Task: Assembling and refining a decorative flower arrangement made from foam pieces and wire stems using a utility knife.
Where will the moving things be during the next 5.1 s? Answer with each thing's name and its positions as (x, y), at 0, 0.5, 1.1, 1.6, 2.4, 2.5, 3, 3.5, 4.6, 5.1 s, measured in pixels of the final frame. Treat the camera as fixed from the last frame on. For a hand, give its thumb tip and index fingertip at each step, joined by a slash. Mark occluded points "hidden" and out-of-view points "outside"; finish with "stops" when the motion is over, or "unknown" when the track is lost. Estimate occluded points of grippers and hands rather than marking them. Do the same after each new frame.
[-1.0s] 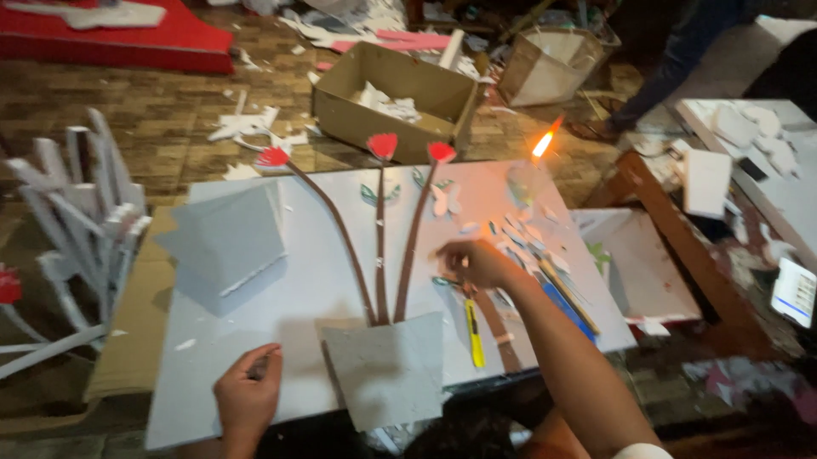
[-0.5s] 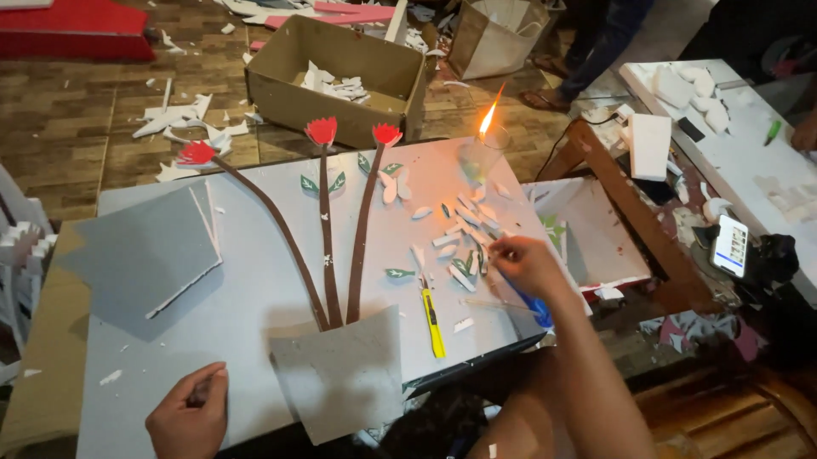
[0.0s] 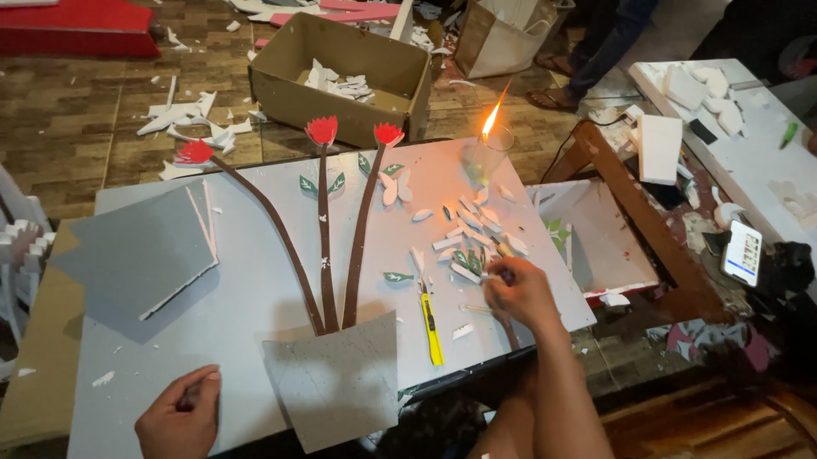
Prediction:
green foam leaf with white veins: (397, 277) (397, 277) hidden hidden (386, 272) (366, 279) (239, 201) (249, 204) (236, 202) (242, 172)
green foam leaf with white veins: (475, 264) (471, 266) (550, 234) (543, 234) (411, 295) (400, 292) (400, 291) (404, 296) (397, 289) (397, 289)
grey zigzag-edged foam sheets: (138, 259) (138, 259) (138, 259) (138, 259) (138, 259) (138, 259) (138, 259) (138, 259) (97, 275) (91, 267)
left hand: (214, 384)/(211, 382) (367, 320)/(369, 298) (421, 247)/(423, 242) (472, 226)/(467, 212) (382, 265)/(382, 268) (354, 276)/(360, 275) (232, 205)/(237, 202) (246, 200)/(243, 189) (219, 221)/(209, 199) (236, 178)/(237, 166)
right hand: (492, 285)/(490, 275) (487, 272)/(485, 261) (543, 245)/(557, 228) (534, 241)/(545, 223) (413, 292)/(409, 275) (405, 302)/(399, 282) (404, 284)/(404, 278) (408, 282)/(409, 276) (418, 288)/(419, 281) unknown

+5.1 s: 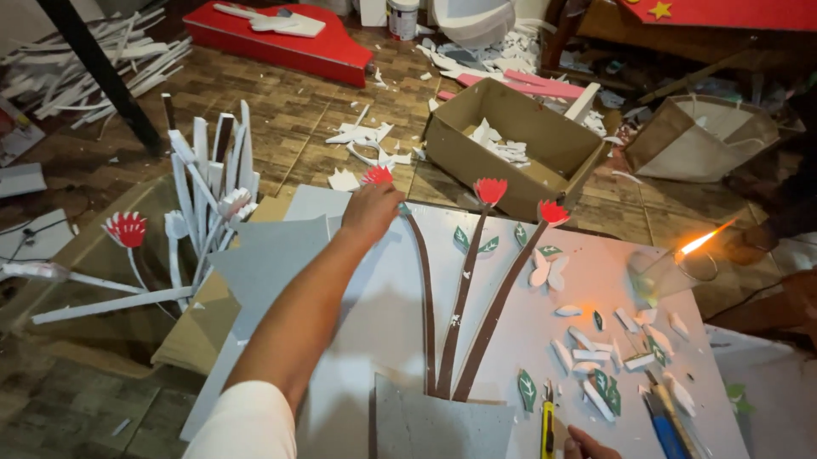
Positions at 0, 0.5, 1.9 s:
left hand: (396, 212)/(400, 201) (424, 214)/(429, 218) (469, 237)/(476, 219)

